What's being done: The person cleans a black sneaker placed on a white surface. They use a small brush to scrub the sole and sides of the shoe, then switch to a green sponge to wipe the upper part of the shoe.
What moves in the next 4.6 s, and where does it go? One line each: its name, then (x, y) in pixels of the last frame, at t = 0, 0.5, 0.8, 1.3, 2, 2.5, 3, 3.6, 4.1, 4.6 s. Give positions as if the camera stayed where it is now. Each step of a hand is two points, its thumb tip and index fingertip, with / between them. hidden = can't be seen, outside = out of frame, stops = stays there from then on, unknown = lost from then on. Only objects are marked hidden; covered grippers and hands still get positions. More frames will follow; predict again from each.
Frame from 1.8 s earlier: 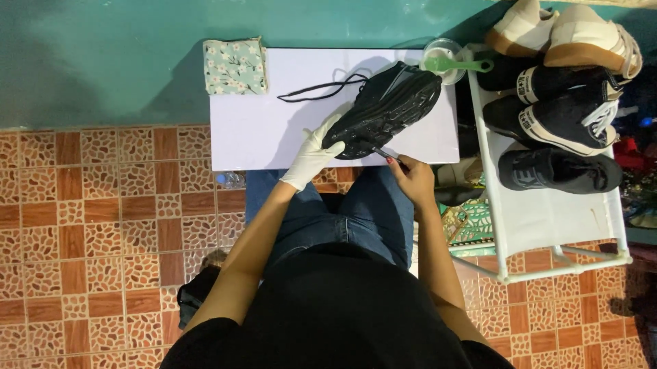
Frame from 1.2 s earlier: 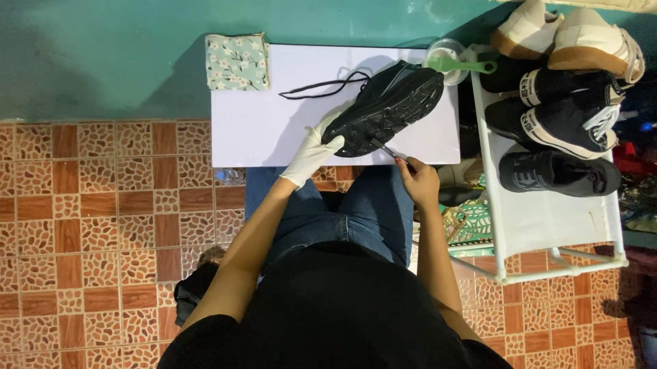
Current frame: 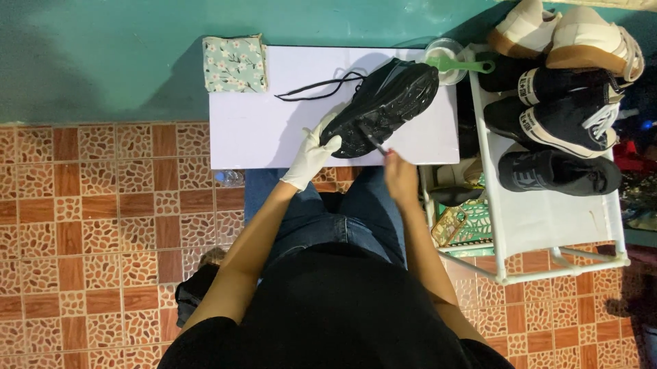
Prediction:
small black brush: (377, 145) (362, 167) (360, 170) (349, 169) (369, 151) (371, 150) (365, 150) (360, 152) (353, 157) (354, 155)
left hand: (340, 138)/(337, 116) (334, 119)/(328, 112) (339, 117)/(332, 112) (341, 122)/(331, 117) (344, 130)/(330, 123) stops
right hand: (389, 153)/(384, 164) (358, 183)/(351, 190) (341, 187)/(340, 191) (346, 166)/(341, 169) (367, 151)/(359, 157) (366, 149)/(358, 155) (364, 146)/(356, 151) (358, 148)/(349, 153) (348, 156)/(341, 163) (350, 155)/(337, 168)

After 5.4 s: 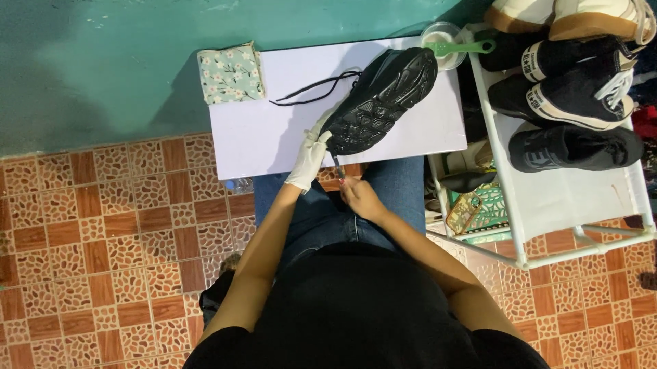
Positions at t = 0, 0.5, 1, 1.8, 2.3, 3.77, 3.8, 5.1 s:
small black brush: (338, 167) (353, 162) (352, 164) (341, 168) (347, 169) (436, 107) (447, 95) (456, 70)
left hand: (331, 130)/(327, 120) (334, 121)/(331, 114) (335, 123)/(332, 120) (330, 122)/(324, 122) (329, 127)/(323, 128) (317, 130)/(309, 129) (317, 132)/(310, 129) (356, 159)/(340, 119)
right hand: (342, 182)/(343, 194) (360, 171)/(361, 177) (357, 175)/(363, 179) (349, 178)/(359, 184) (358, 180)/(365, 183) (447, 125)/(441, 123) (452, 119)/(449, 113) (465, 103)/(461, 78)

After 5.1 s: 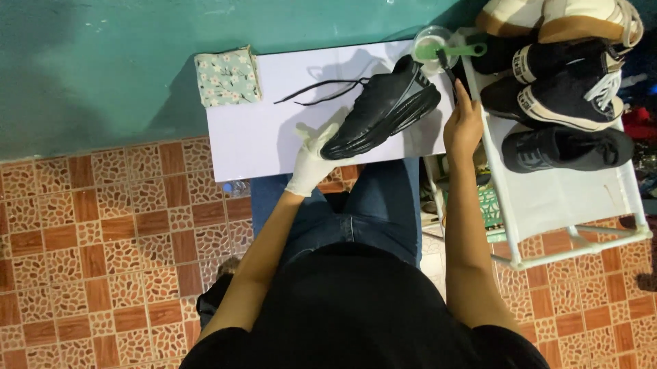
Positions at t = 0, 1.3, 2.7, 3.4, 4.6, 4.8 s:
black sneaker with loose laces: (385, 109) (386, 107) (383, 107) (381, 111) (364, 108) (368, 110)
small black brush: (450, 74) (383, 154) (348, 177) (400, 147) (376, 140) (375, 146)
left hand: (352, 161)/(336, 122) (356, 156)/(345, 120) (353, 166)/(341, 115) (347, 164)/(338, 124) (341, 161)/(321, 109) (339, 163)/(322, 113)
right hand: (458, 107)/(455, 82) (399, 164)/(398, 162) (373, 175)/(377, 181) (420, 149)/(422, 164) (391, 143)/(403, 154) (388, 146)/(397, 157)

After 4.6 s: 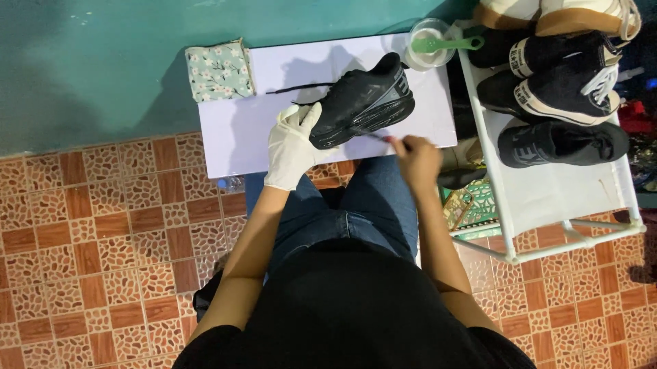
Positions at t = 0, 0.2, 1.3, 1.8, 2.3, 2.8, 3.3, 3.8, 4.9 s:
small black brush: (375, 136) (373, 142) (390, 132) (385, 133) (381, 138) (382, 139) (393, 141) (401, 136) (425, 122)
left hand: (339, 157)/(319, 104) (337, 159)/(321, 108) (348, 146)/(328, 104) (350, 147)/(329, 107) stops
right hand: (390, 139)/(402, 150) (387, 142)/(395, 153) (400, 140)/(409, 153) (396, 137)/(409, 149) (390, 139)/(404, 150) (393, 142)/(407, 154) (402, 147)/(414, 158) (412, 147)/(420, 158) (430, 144)/(433, 156)

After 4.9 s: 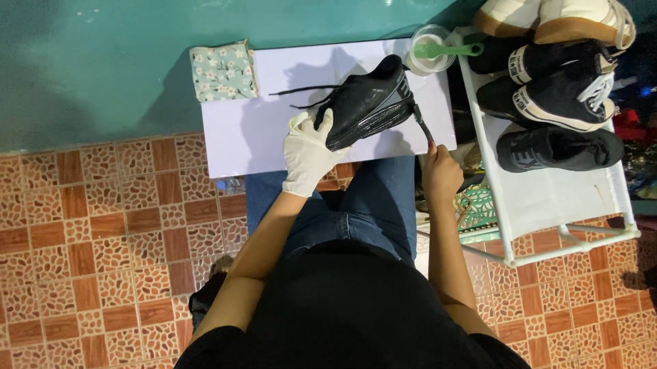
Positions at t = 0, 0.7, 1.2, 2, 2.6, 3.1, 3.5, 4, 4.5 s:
small black brush: (423, 126) (399, 143) (389, 144) (390, 132) (350, 153) (415, 127) (425, 122) (424, 123) (419, 127)
left hand: (353, 152)/(331, 110) (352, 150)/(330, 110) (352, 149)/(328, 109) (343, 141)/(319, 102) (339, 141)/(320, 102) (340, 148)/(329, 113) (331, 141)/(333, 117) stops
right hand: (429, 148)/(431, 160) (406, 162)/(406, 171) (401, 165)/(402, 173) (396, 151)/(390, 157) (365, 167)/(364, 166) (417, 144)/(415, 156) (431, 142)/(421, 154) (429, 142)/(415, 161) (428, 145)/(420, 149)

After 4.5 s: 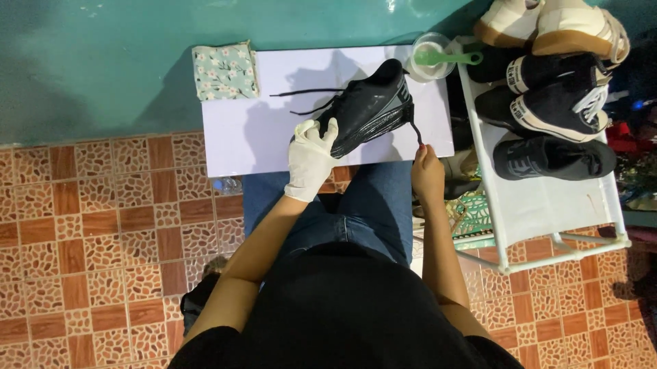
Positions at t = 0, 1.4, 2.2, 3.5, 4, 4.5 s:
small black brush: (416, 129) (410, 129) (428, 121) (412, 124) (399, 142) (453, 105)
left hand: (330, 138)/(335, 119) (342, 153)/(334, 122) (332, 150)/(334, 124) (342, 158)/(332, 123) stops
right hand: (425, 147)/(416, 152) (416, 154)/(417, 134) (440, 136)/(432, 123) (412, 149)/(410, 124) (397, 158)/(391, 138) (449, 129)/(457, 120)

